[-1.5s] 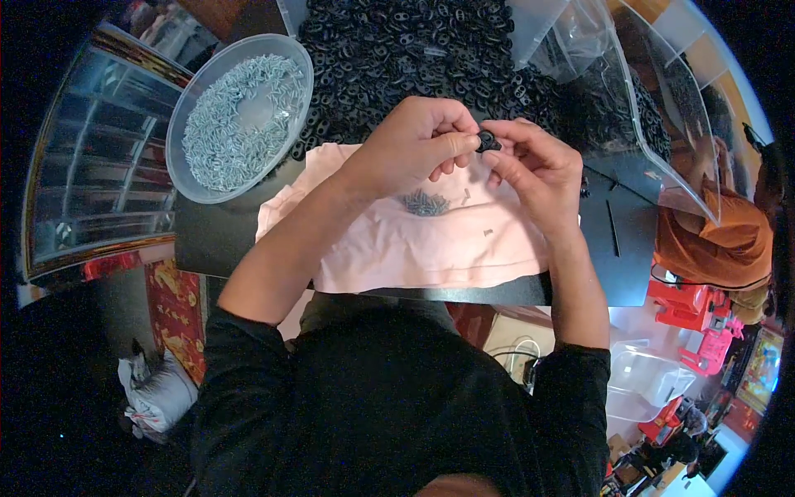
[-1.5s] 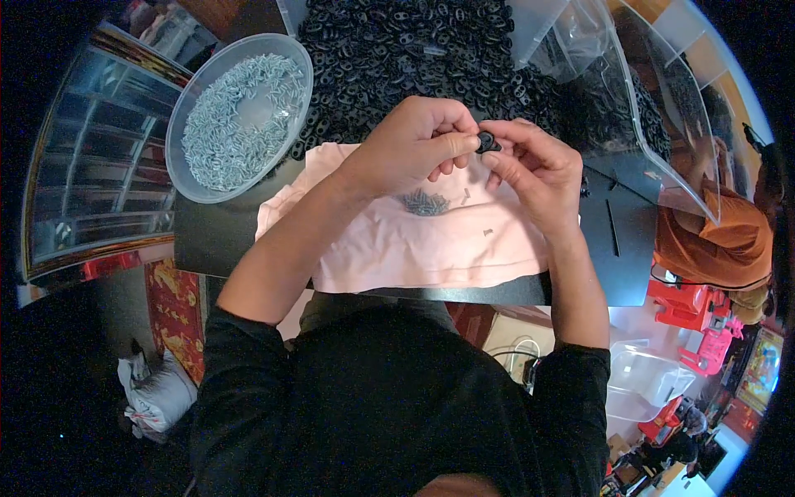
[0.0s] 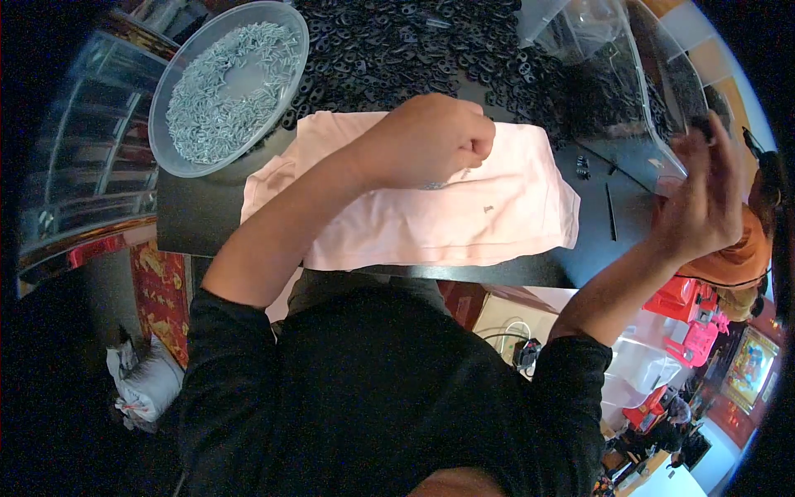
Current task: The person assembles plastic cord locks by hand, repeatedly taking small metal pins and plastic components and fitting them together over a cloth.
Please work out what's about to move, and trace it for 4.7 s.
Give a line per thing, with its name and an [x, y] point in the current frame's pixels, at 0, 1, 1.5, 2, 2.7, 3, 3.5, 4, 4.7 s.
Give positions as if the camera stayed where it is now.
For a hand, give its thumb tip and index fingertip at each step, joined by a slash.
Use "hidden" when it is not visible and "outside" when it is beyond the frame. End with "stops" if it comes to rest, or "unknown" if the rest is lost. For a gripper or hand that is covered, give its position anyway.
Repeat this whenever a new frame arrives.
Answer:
black plastic cord lock plunger: hidden hidden [485, 108] [483, 109] [481, 111] [485, 108] [482, 104] [537, 86] [508, 104]
small metal spring: hidden hidden [476, 104] [478, 106] [477, 106] [482, 102] [475, 105] [484, 104] [498, 103]
left hand: [476, 156]/[472, 150] [481, 145]/[470, 137] [468, 100]/[473, 102] [469, 97]/[475, 102] [469, 99]/[473, 106] [474, 99]/[479, 106] [472, 101]/[473, 106] [481, 68]/[479, 55] [448, 106]/[466, 88]
right hand: [690, 131]/[703, 112] [469, 83]/[472, 74] [492, 106]/[488, 110] [491, 108]/[489, 116] [486, 113]/[486, 123] [495, 112]/[492, 119] [484, 108]/[485, 121] [538, 88]/[537, 91] [515, 105]/[511, 111]

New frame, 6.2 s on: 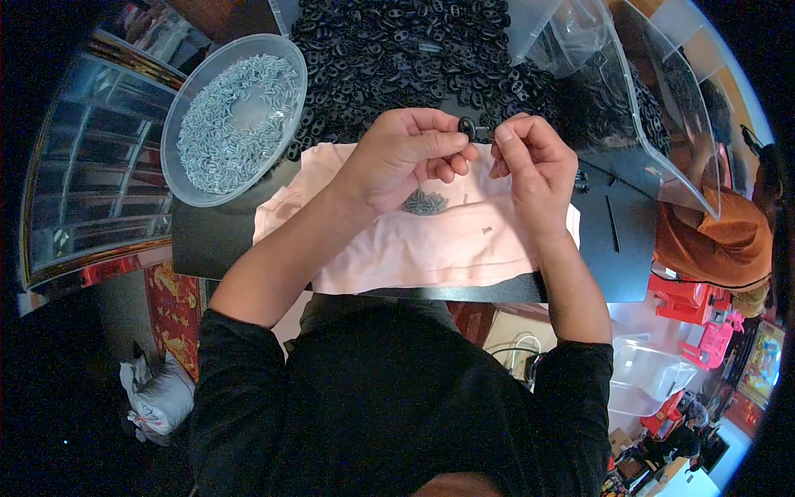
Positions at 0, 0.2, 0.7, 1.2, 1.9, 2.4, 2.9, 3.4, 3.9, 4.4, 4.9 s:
black plastic cord lock plunger: [489, 134] [486, 137] [480, 137] [474, 132] [474, 144] [486, 145] hidden hidden hidden hidden hidden
black plastic cord lock shell: [467, 129] [467, 130] [467, 136] [467, 135] [469, 144] [482, 144] hidden hidden hidden hidden hidden
black plastic cord lock shell: hidden hidden hidden hidden hidden hidden hidden hidden hidden [492, 117] [489, 142]
left hand: [458, 135]/[464, 134] [462, 136]/[464, 132] [469, 142]/[468, 146] [457, 124]/[469, 139] [459, 135]/[472, 149] [473, 135]/[482, 154] [471, 198]/[469, 193] [459, 181]/[463, 176] [461, 183]/[463, 180] [466, 172]/[465, 170] [462, 150]/[456, 151]
right hand: [499, 130]/[498, 140] [495, 132]/[495, 143] [488, 138]/[489, 147] [465, 149]/[476, 129] [466, 156]/[478, 131] [481, 154]/[489, 129] [701, 131]/[709, 122] [480, 110]/[482, 96] [488, 108]/[488, 93] [498, 118]/[492, 108] [499, 138]/[487, 134]

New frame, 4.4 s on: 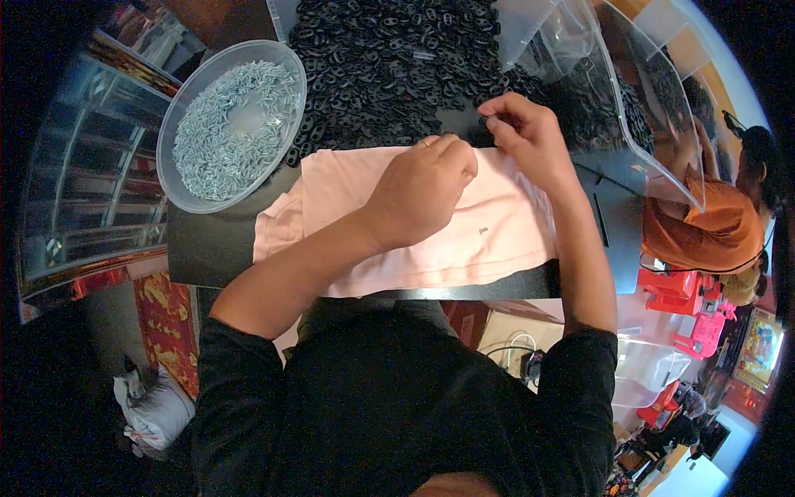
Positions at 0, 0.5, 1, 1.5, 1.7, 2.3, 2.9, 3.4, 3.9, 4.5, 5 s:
black plastic cord lock shell: [484, 122] [484, 145] [489, 154] [490, 158] [490, 158] hidden hidden hidden hidden hidden hidden
black plastic cord lock plunger: hidden hidden hidden hidden [483, 126] [468, 145] [464, 147] [463, 148] [464, 142] [473, 140] [518, 108]
small metal spring: hidden [463, 148] [451, 143] [448, 135] [447, 133] [458, 144] [458, 145] [457, 144] [459, 136] [465, 142] [509, 110]
left hand: [463, 175]/[461, 173] [458, 153]/[452, 155] [445, 146]/[437, 145] [440, 136]/[432, 138] [438, 134]/[433, 136] [450, 139]/[451, 143] [453, 141]/[450, 147] [451, 141]/[448, 148] [454, 135]/[452, 138] [457, 137]/[462, 132] [488, 165]/[489, 148]
right hand: [490, 122]/[485, 113] [493, 142]/[481, 138] [499, 145]/[499, 141] [486, 138]/[488, 128] [484, 135]/[487, 130] [475, 143]/[467, 122] [471, 144]/[473, 126] [469, 144]/[475, 133] [470, 139]/[478, 130] [483, 134]/[476, 136] [520, 110]/[518, 112]

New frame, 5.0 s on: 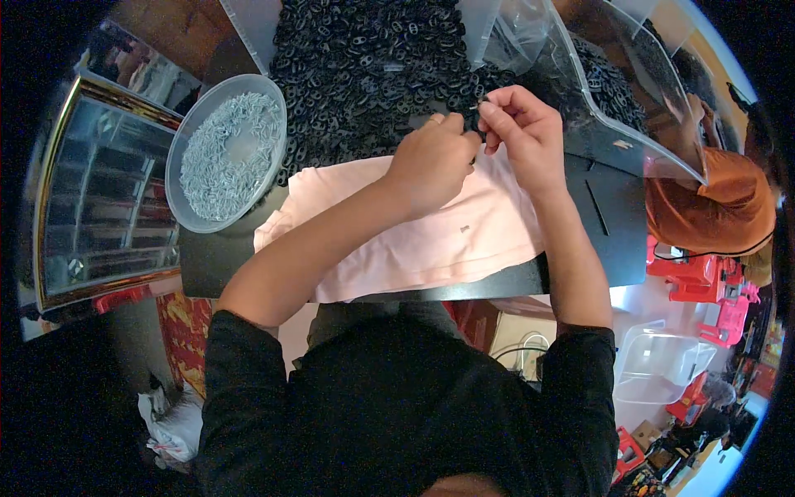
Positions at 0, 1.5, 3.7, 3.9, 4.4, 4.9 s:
black plastic cord lock shell: hidden [452, 172] [453, 160] [444, 147] [443, 145] hidden
black plastic cord lock plunger: [483, 103] [442, 139] [452, 149] [445, 138] [446, 142] hidden
left hand: [468, 164]/[467, 147] [447, 156]/[458, 161] [444, 157]/[444, 163] [435, 147]/[436, 152] [431, 149]/[430, 154] [434, 138]/[435, 144]
right hand: [485, 104]/[485, 107] [451, 141]/[449, 136] [460, 154]/[468, 158] [446, 163]/[449, 131] [440, 160]/[444, 134] [479, 130]/[477, 101]

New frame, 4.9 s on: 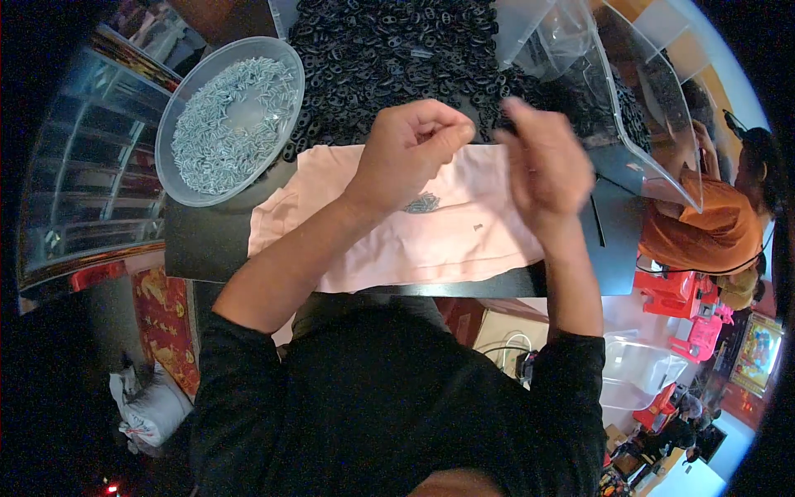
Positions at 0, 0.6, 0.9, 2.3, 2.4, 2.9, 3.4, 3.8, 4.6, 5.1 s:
black plastic cord lock plunger: hidden hidden hidden [487, 130] [489, 129] [484, 132] hidden hidden [478, 148] [472, 150]
small metal spring: hidden hidden hidden hidden hidden hidden [462, 164] [458, 164] [466, 144] [466, 147]
left hand: [463, 132]/[463, 139] [444, 132]/[443, 132] [429, 117]/[429, 113] [461, 187]/[458, 179] [464, 196]/[463, 188] [465, 201]/[459, 194] [454, 163]/[449, 159] [454, 158]/[446, 161] [456, 144]/[454, 129] [462, 147]/[454, 123]
right hand: [512, 132]/[520, 105] [547, 139]/[544, 126] [455, 133]/[456, 121] [489, 132]/[486, 125] [490, 132]/[487, 125] [486, 133]/[482, 127] [474, 166]/[474, 170] [468, 169]/[475, 170] [482, 152]/[474, 132] [478, 153]/[478, 128]

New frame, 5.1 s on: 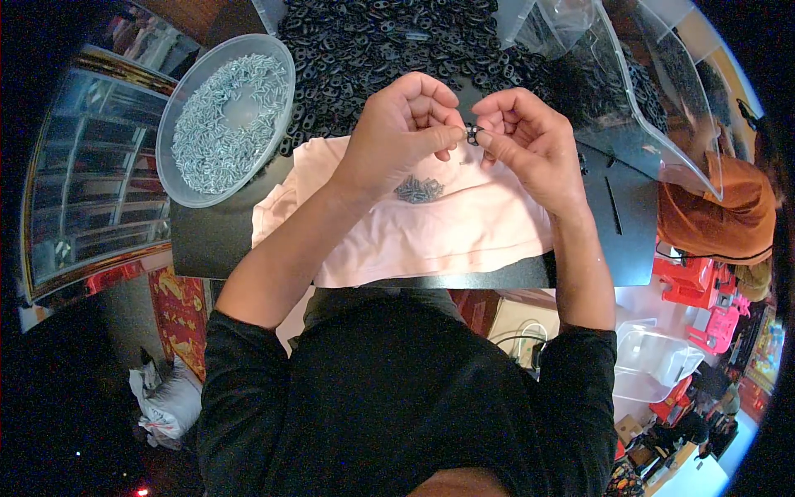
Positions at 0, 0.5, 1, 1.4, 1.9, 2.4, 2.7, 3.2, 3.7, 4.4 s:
black plastic cord lock plunger: [473, 134] [472, 142] [468, 142] [476, 123] [495, 99] [504, 97] [507, 97] [484, 116] [485, 122] [476, 126]
black plastic cord lock shell: hidden hidden hidden hidden hidden hidden [446, 52] [464, 133] stops
small metal spring: [467, 130] [465, 135] [464, 137] [466, 128] [484, 99] [492, 98] [496, 99] [474, 122] [473, 124] hidden
left hand: [462, 131]/[453, 106] [462, 135]/[456, 110] [459, 135]/[455, 114] [458, 124]/[456, 97] [386, 27]/[384, 20] [384, 21]/[386, 20] [442, 53]/[440, 51] [454, 134]/[455, 131] [459, 137]/[460, 136] [459, 133]/[462, 136]
right hand: [481, 136]/[479, 111] [477, 142]/[481, 124] [475, 145]/[483, 134] [474, 126]/[472, 117] [495, 103]/[493, 97] [500, 101]/[498, 96] [505, 102]/[499, 92] [493, 120]/[480, 105] [494, 127]/[476, 111] [483, 130]/[468, 117]

